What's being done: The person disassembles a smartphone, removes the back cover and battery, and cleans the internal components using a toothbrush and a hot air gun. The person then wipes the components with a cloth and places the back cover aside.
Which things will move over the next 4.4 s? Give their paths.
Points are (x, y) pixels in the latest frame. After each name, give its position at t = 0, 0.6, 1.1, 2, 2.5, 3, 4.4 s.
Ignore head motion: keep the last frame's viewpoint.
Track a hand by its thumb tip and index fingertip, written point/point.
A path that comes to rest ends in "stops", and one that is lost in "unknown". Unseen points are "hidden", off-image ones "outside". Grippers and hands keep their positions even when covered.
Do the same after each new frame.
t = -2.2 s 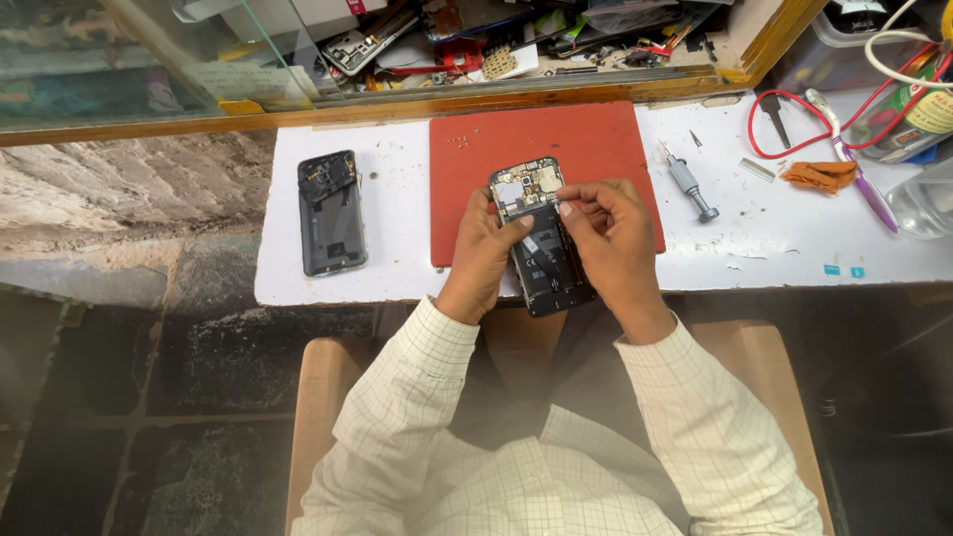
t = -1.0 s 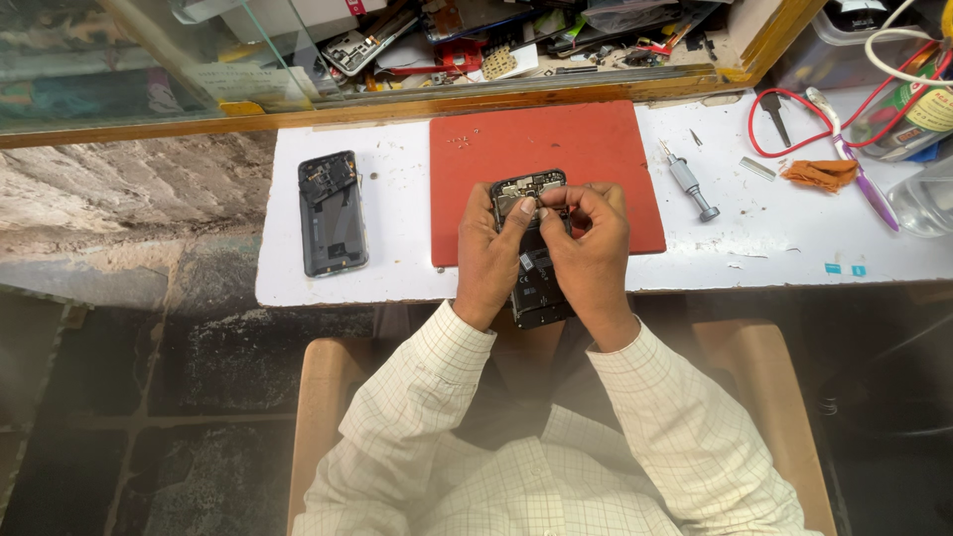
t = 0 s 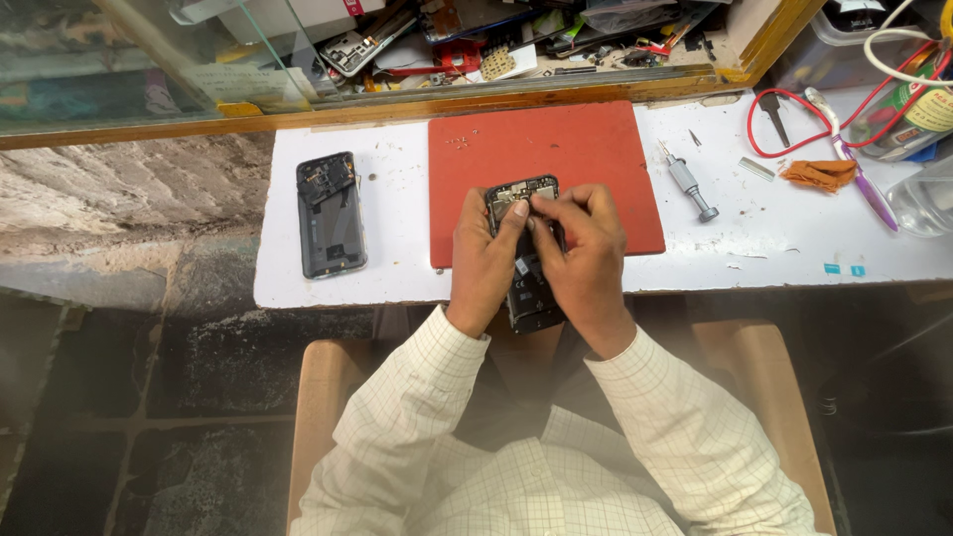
opened smartphone with exposed circuit board: (529, 253) (521, 251) (516, 217) (516, 215) (516, 215) (515, 212) (524, 201)
tiny black phone component: hidden hidden (612, 207) (732, 203) (720, 145) (720, 137) (720, 135)
left hand: (520, 202)/(513, 205) (501, 197)/(502, 198) (488, 163)/(491, 162) (487, 162)/(490, 158) (489, 161)/(492, 157) (485, 160)/(490, 152) (462, 183)/(470, 180)
right hand: (535, 217)/(538, 196) (552, 211)/(557, 207) (620, 222)/(618, 205) (739, 204)/(742, 192) (765, 193)/(765, 184) (752, 160)/(732, 138) (537, 268)/(573, 179)

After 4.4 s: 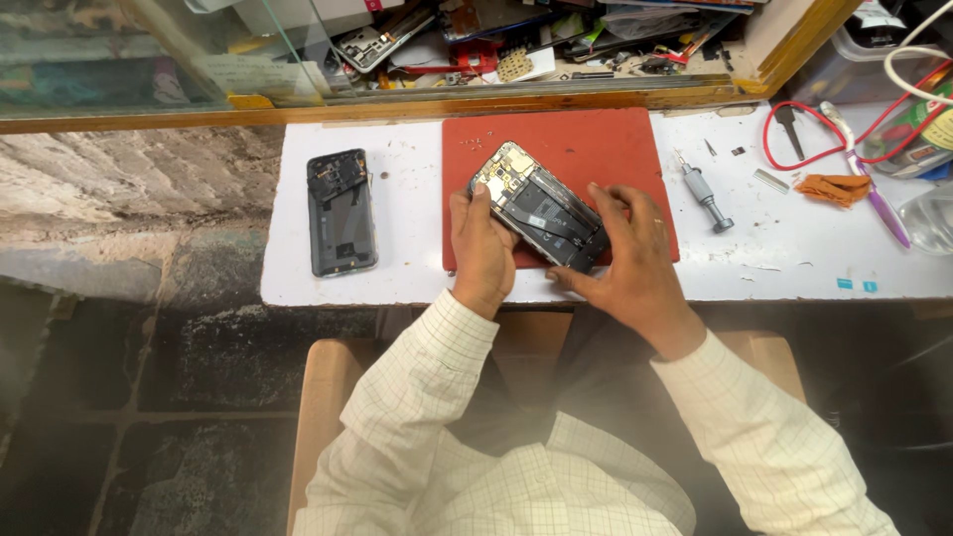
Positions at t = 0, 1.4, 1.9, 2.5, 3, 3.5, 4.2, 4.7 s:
opened smartphone with exposed circuit board: (541, 208) (559, 216) stops
purple and white toothbrush: (864, 176) (857, 174) (881, 153) (827, 129) (633, 255) (554, 224) (541, 229) (550, 254)
orange cloth: (832, 189) (832, 189) (841, 184) (791, 135) (761, 162) stops
left hand: (478, 187)/(486, 185) (500, 231)/(481, 181) (512, 253)/(488, 182) (512, 250)/(490, 203) (512, 248)/(499, 209) (509, 249)/(498, 220) (514, 252)/(490, 197) (513, 252)/(485, 179)
right hand: (551, 276)/(592, 189) (880, 189)/(889, 169) (889, 183)/(898, 161) (791, 145)/(800, 130) (650, 275)/(647, 238) (564, 248)/(554, 218) (554, 257)/(544, 226) (565, 285)/(549, 253)

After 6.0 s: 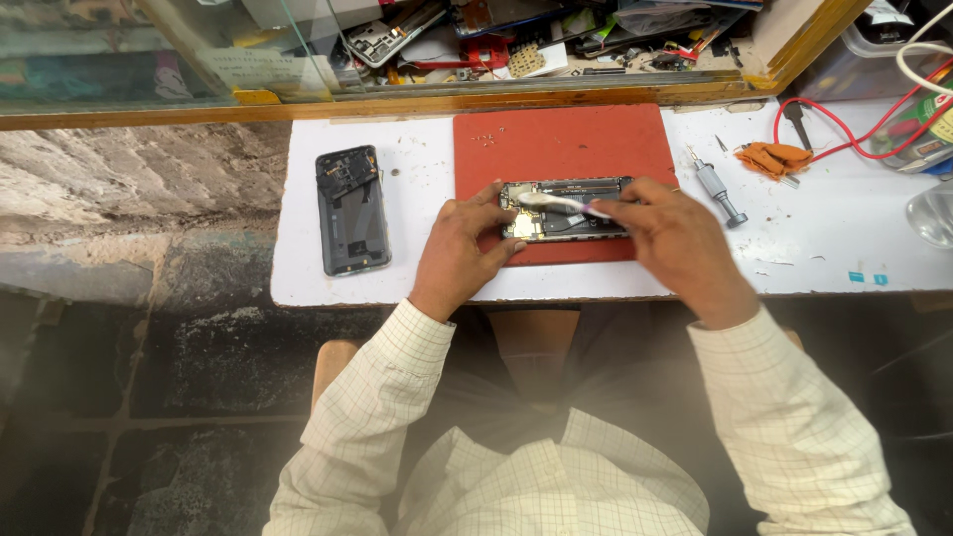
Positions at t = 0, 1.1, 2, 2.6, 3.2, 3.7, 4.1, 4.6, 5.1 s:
purple and white toothbrush: (599, 211) (607, 256) (576, 238) (681, 245) outside outside outside outside (580, 384)
left hand: (520, 247)/(511, 219) (524, 250)/(502, 187) (523, 253)/(501, 185) (521, 250)/(500, 184) (518, 246)/(498, 183) (521, 245)/(501, 182) (518, 243)/(500, 180) (521, 245)/(501, 180) (575, 309)/(577, 271)
right hand: (630, 218)/(595, 205) (621, 295)/(606, 258) (597, 272)/(582, 237) (678, 262)/(684, 243) outside outside outside outside (613, 320)/(563, 287)

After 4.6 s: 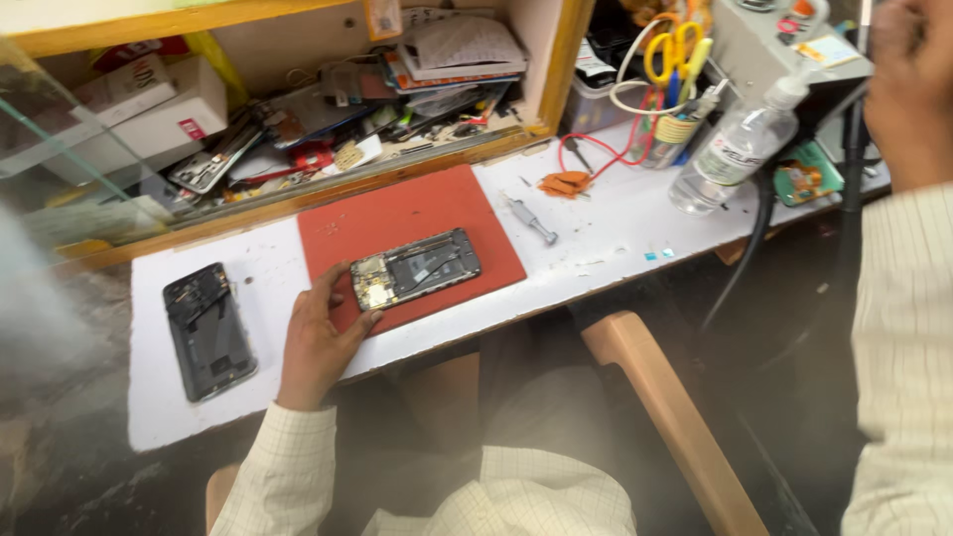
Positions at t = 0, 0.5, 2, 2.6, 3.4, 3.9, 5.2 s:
purple and white toothbrush: (867, 30) (447, 428) (419, 310) (431, 272) (423, 272) (433, 265) (419, 320)
left hand: (379, 317)/(344, 266) (421, 362)/(420, 327) (371, 325)/(340, 300) stops
right hand: (869, 33)/(860, 45) (456, 361)/(418, 344) (447, 328)/(420, 304) (453, 292)/(432, 270) (455, 279)/(423, 269) (458, 266)/(423, 261) (457, 331)/(421, 316)

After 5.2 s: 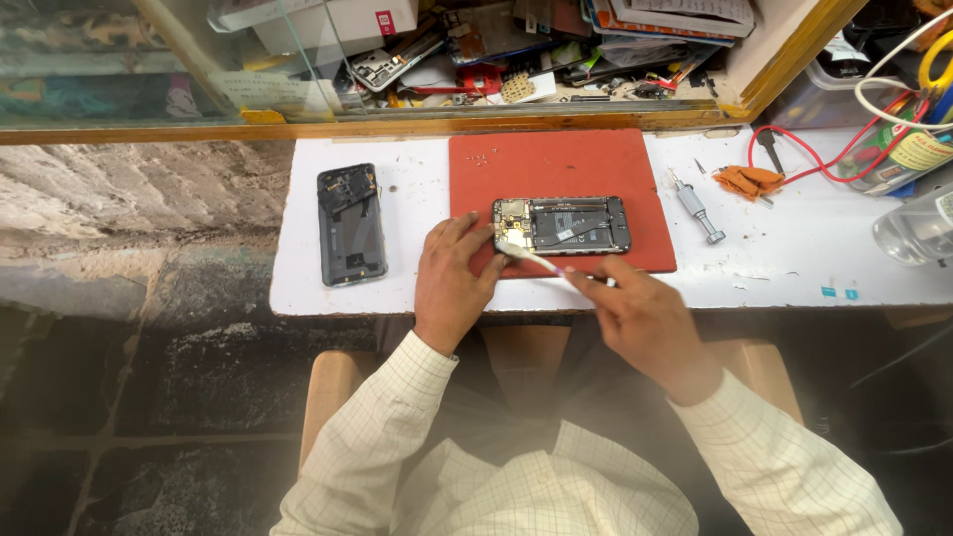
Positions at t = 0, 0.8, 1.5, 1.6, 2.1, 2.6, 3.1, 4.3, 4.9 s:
purple and white toothbrush: (564, 274) (576, 250) (572, 240) (573, 253) (566, 236) (647, 197) (721, 188) (797, 196) (797, 196)
right hand: (600, 297)/(569, 271) (597, 263)/(573, 242) (598, 260)/(568, 241) (599, 263)/(571, 243) (597, 251)/(572, 230) (671, 223)/(653, 196) (716, 197)/(721, 181) (889, 248)/outside (897, 243)/outside

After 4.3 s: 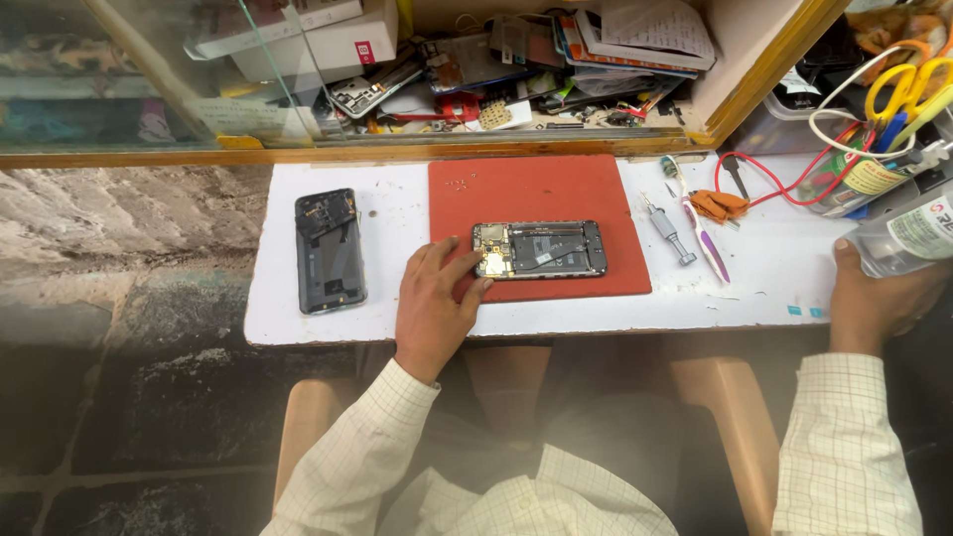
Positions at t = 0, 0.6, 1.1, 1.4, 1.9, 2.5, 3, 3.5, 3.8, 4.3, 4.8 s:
opened smartphone with exposed circuit board: (539, 250) (531, 248) (530, 251) (530, 244) (504, 324) (502, 271) (527, 239) (513, 246) (507, 247) (504, 251) (499, 254)
left hand: (486, 282)/(476, 254) (480, 282)/(469, 256) (478, 284)/(466, 257) (478, 278)/(465, 252) (467, 294)/(463, 268) (454, 288)/(450, 265) (477, 270)/(469, 242) (464, 278)/(455, 250) (456, 277)/(448, 251) (454, 277)/(447, 252) (449, 282)/(442, 256)
right hand: (840, 261)/(952, 257) (846, 256)/(945, 242) (948, 238)/outside outside unknown

